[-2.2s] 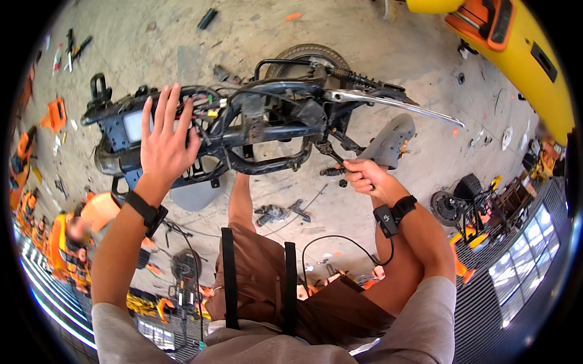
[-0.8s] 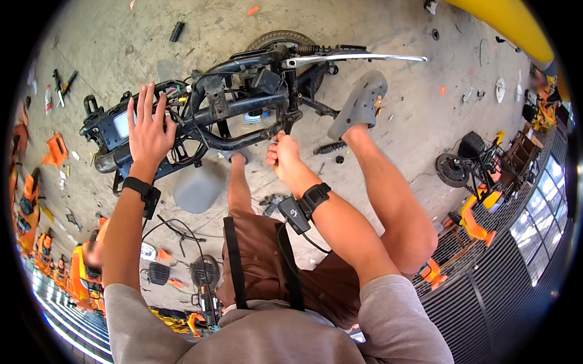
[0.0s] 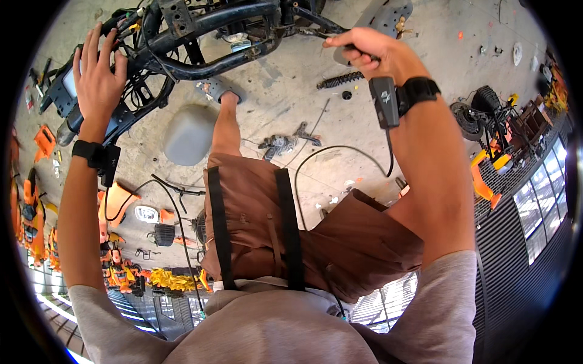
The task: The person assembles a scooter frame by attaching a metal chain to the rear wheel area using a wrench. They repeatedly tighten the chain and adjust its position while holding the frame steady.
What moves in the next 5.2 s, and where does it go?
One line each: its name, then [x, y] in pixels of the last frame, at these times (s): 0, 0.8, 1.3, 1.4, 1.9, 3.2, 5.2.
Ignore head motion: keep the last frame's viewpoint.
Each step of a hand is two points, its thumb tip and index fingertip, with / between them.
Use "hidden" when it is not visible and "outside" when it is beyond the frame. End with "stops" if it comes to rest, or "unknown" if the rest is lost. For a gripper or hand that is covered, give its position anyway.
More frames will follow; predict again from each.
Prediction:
dark adjustable wrench: [319, 35] [332, 39] [300, 63] [300, 59] [286, 35] [319, 41] [277, 47]
right hand: [331, 42]/[336, 50] [330, 44]/[321, 49] [287, 66]/[283, 68] [288, 57]/[285, 58] [293, 26]/[284, 30] [327, 41]/[330, 51] [260, 51]/[255, 55]

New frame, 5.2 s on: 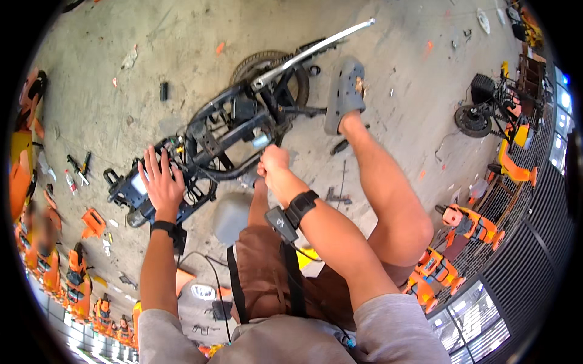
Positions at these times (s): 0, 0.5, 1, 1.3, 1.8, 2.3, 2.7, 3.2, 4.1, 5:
dark adjustable wrench: [277, 143] [308, 139] [304, 124] [298, 121] [293, 135] [272, 141] [273, 149] [315, 131] [280, 136] [312, 140]
right hand: [267, 149]/[264, 154] [308, 145]/[316, 154] [308, 126]/[307, 125] [303, 122]/[306, 125] [292, 136]/[291, 141] [260, 148]/[273, 148] [266, 161]/[270, 160] [316, 133]/[319, 139] [267, 146]/[279, 145] [317, 142]/[311, 147]

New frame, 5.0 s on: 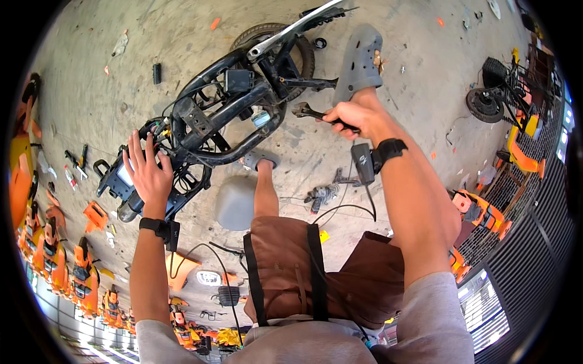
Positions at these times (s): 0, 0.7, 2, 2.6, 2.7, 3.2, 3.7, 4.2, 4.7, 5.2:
dark adjustable wrench: [320, 116] [309, 93] [316, 120] [319, 94] [321, 92] [318, 97] [311, 105] [315, 101] [307, 105] [283, 115]
right hand: [326, 118]/[319, 124] [320, 90]/[318, 99] [322, 122]/[317, 131] [330, 92]/[326, 101] [333, 91]/[327, 100] [330, 96]/[324, 105] [313, 108]/[314, 113] [326, 99]/[320, 110] [313, 103]/[313, 111] [279, 120]/[280, 126]

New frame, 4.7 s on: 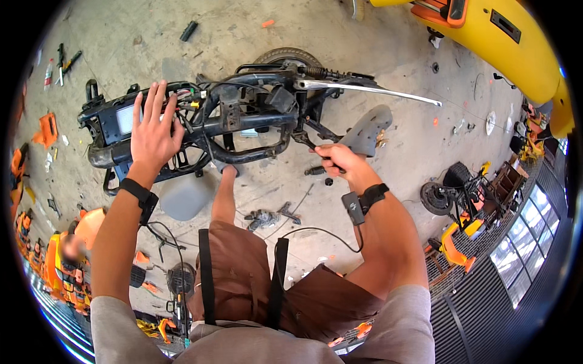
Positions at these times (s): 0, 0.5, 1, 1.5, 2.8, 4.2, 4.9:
dark adjustable wrench: [312, 147] [286, 143] [304, 159] [322, 146] [312, 159] hidden [290, 142]
left hand: [172, 119]/[173, 92] [167, 116]/[168, 91] [171, 114]/[172, 90] [169, 116]/[172, 91] [172, 115]/[174, 91] [188, 121]/[184, 97] [176, 118]/[175, 94]
right hand: [318, 148]/[315, 154] [282, 145]/[278, 151] [304, 164]/[300, 173] [324, 148]/[331, 155] [307, 171]/[307, 166] [282, 145]/[276, 154] [278, 146]/[274, 147]

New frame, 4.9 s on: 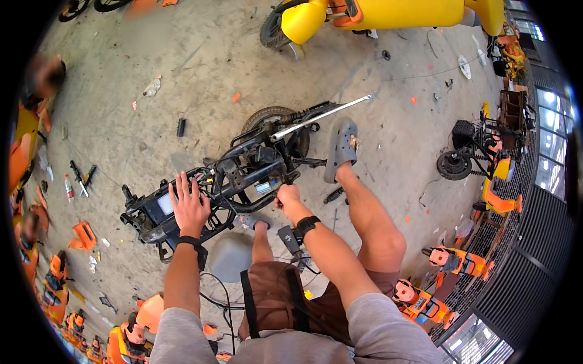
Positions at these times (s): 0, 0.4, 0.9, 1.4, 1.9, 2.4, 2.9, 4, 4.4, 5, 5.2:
dark adjustable wrench: [289, 181] [301, 184] [306, 177] [290, 182] [296, 183] [308, 173] [306, 174] [312, 175] [306, 175] [285, 181] [286, 181]
right hand: [282, 188]/[279, 191] [299, 188]/[302, 194] [308, 178]/[312, 181] [283, 185]/[283, 188] [295, 187]/[295, 194] [311, 174]/[311, 178] [305, 177]/[312, 181] [317, 177]/[310, 179] [309, 176]/[310, 177] [278, 187]/[279, 193] [276, 188]/[279, 192]

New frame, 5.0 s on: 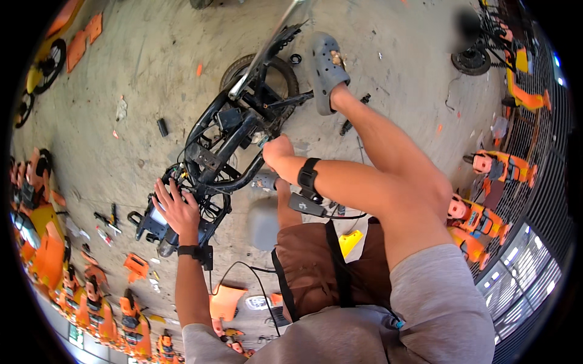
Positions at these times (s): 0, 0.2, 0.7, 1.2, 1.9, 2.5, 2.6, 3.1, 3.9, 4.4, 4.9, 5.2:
dark adjustable wrench: [275, 133] [274, 133] [290, 140] [284, 139] [289, 129] [273, 135] [273, 133] [278, 135] [292, 128] [281, 137] [291, 138] [286, 139]
left hand: [182, 192]/[170, 180] [182, 193]/[170, 181] [177, 192]/[165, 180] [179, 192]/[167, 180] [183, 191]/[171, 180] [183, 193]/[171, 181] [183, 192]/[171, 180] [184, 190]/[171, 179] [186, 185]/[170, 173] [251, 179]/[245, 172] [294, 143]/[305, 140] [292, 146]/[303, 143]
right hand: [268, 143]/[274, 148] [265, 146]/[272, 148] [280, 133]/[283, 144] [285, 131]/[287, 143] [289, 129]/[292, 133] [271, 140]/[269, 147] [271, 141]/[270, 145] [273, 141]/[273, 151] [296, 126]/[300, 135] [283, 138]/[286, 140] [292, 148]/[292, 135] [384, 255]/[346, 259]

